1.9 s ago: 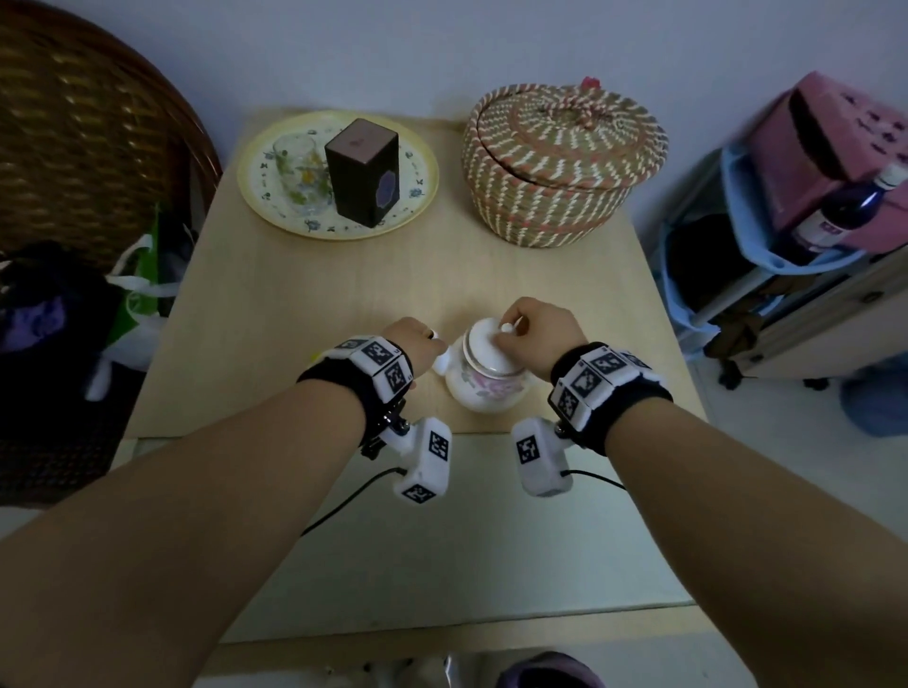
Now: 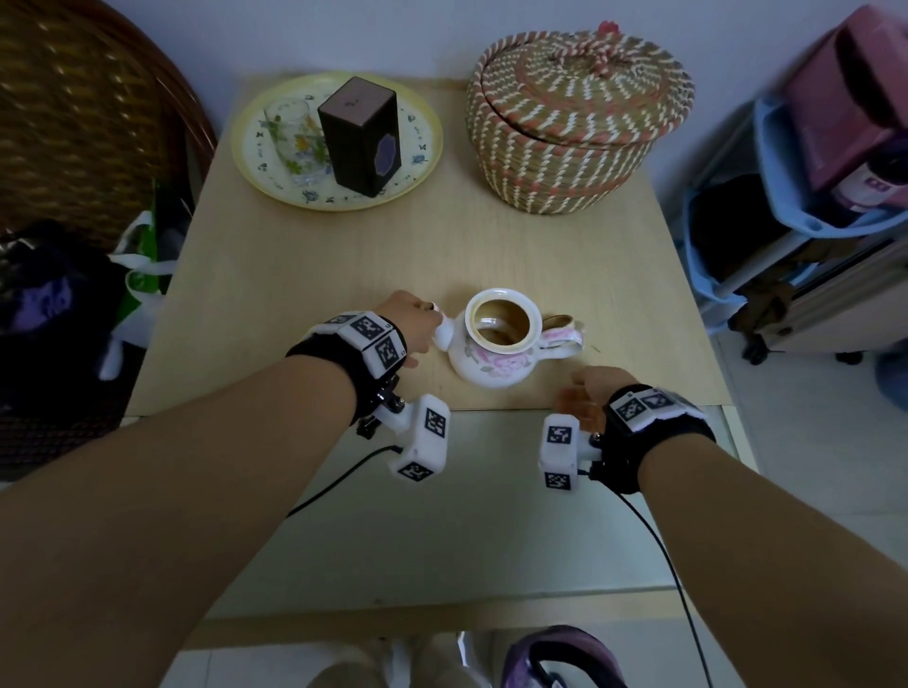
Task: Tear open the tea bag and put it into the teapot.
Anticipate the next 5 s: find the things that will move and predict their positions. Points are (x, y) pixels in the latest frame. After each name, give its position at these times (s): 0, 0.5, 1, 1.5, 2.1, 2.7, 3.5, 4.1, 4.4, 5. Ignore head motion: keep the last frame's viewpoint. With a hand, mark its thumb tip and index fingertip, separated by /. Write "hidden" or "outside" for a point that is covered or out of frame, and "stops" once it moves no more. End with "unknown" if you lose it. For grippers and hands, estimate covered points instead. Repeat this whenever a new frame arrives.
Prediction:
yellow tea bag wrapper: (304, 354) (304, 354) (310, 362) (290, 330) (336, 347) (332, 282) (320, 250) (302, 251) (327, 293) (348, 318)
left hand: (438, 314)/(433, 317) (296, 372)/(271, 367) (318, 368)/(303, 371) (317, 325)/(317, 325) (364, 280)/(365, 282) (327, 232)/(335, 237) (364, 290)/(357, 283) (368, 290)/(364, 283) (373, 331)/(371, 320) (371, 256)/(376, 249)

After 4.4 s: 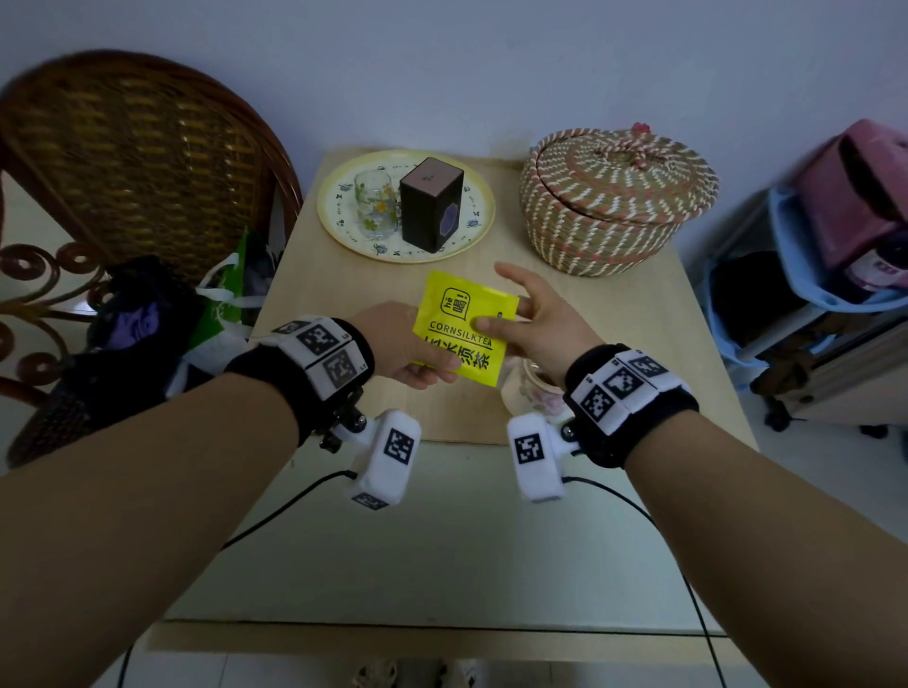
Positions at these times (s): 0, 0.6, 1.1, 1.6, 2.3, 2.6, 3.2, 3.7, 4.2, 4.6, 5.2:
yellow tea bag wrapper: (464, 328) (480, 350) (466, 349) (478, 356) (471, 353) (460, 360) (480, 339) (494, 334) (493, 339) (489, 353) (483, 353)
white tea bag: hidden hidden hidden hidden hidden hidden hidden hidden hidden (511, 331) (572, 312)
left hand: (458, 364)/(458, 354) (464, 302)/(471, 298) (449, 293)/(453, 288) (468, 306)/(469, 307) (447, 292)/(446, 316) (438, 296)/(433, 314) (451, 319)/(455, 325) (455, 305)/(450, 328) (469, 328)/(463, 326) (483, 336)/(473, 332) (480, 355)/(473, 362)
right hand: (476, 327)/(487, 272) (482, 309)/(476, 297) (502, 309)/(509, 308) (468, 316)/(474, 317) (471, 311)/(472, 310) (461, 326)/(460, 324) (491, 299)/(495, 301) (526, 300)/(530, 306) (519, 306)/(523, 312) (523, 321)/(524, 331) (612, 317)/(606, 320)

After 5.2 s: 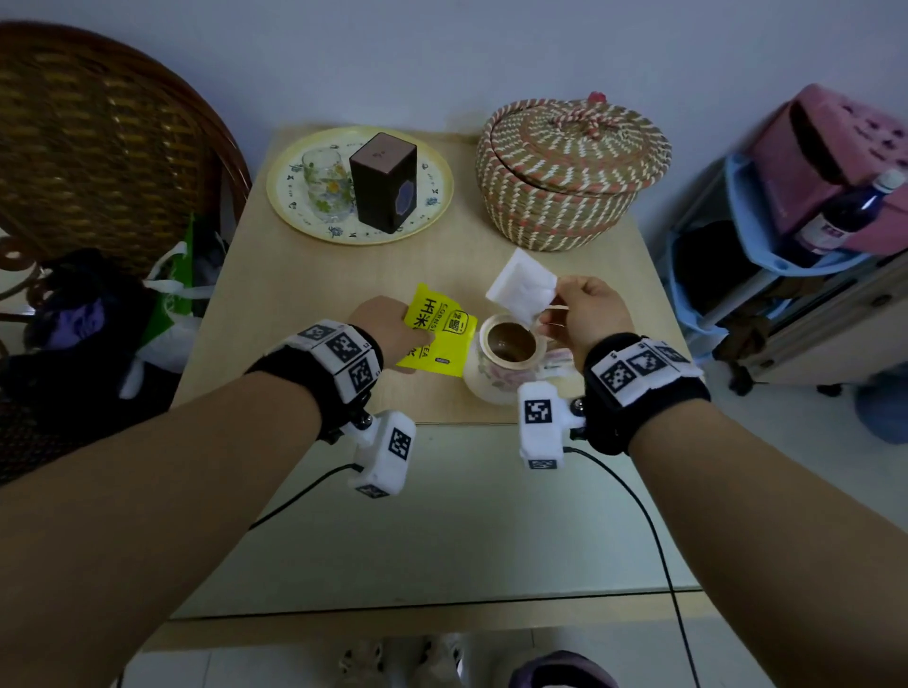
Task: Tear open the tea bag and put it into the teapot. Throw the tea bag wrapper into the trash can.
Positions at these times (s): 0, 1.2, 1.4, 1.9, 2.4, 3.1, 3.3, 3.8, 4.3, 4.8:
yellow tea bag wrapper: (437, 332) (477, 329) (473, 326) (489, 317) (517, 344) (729, 687) outside outside stops
white tea bag: (521, 285) hidden hidden hidden hidden (502, 343) stops
left hand: (431, 334)/(426, 342) (464, 327)/(461, 331) (463, 327)/(464, 333) (485, 319)/(478, 304) (504, 329)/(505, 331) (670, 610)/(657, 592) (690, 655)/(690, 601) (684, 657)/(698, 608) (700, 617)/(692, 591) (527, 374)/(525, 366)
right hand: (562, 289)/(555, 292) (518, 332)/(511, 328) (505, 346)/(507, 342) (514, 307)/(517, 311) (546, 352)/(556, 354) outside outside outside outside (585, 442)/(580, 440)

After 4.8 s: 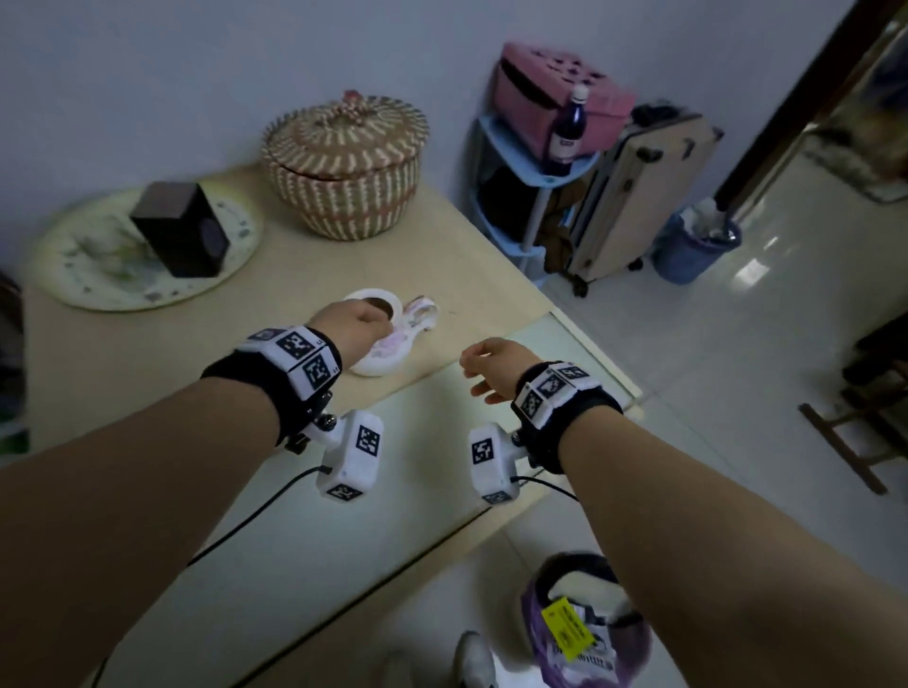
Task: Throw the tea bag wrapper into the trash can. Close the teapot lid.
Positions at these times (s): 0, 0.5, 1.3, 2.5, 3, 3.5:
white porcelain teapot lid: (420, 311) (420, 311) (414, 308) (369, 312) stops
left hand: (390, 324)/(389, 321) (359, 349)/(312, 321) (334, 329)/(330, 333) (330, 329)/(326, 333) (331, 334)/(330, 340) (316, 335)/(293, 339)
right hand: (462, 357)/(461, 361) (432, 299)/(436, 289) (427, 318)/(429, 319) (363, 301)/(352, 294) (361, 309)/(349, 299) (407, 306)/(418, 316)

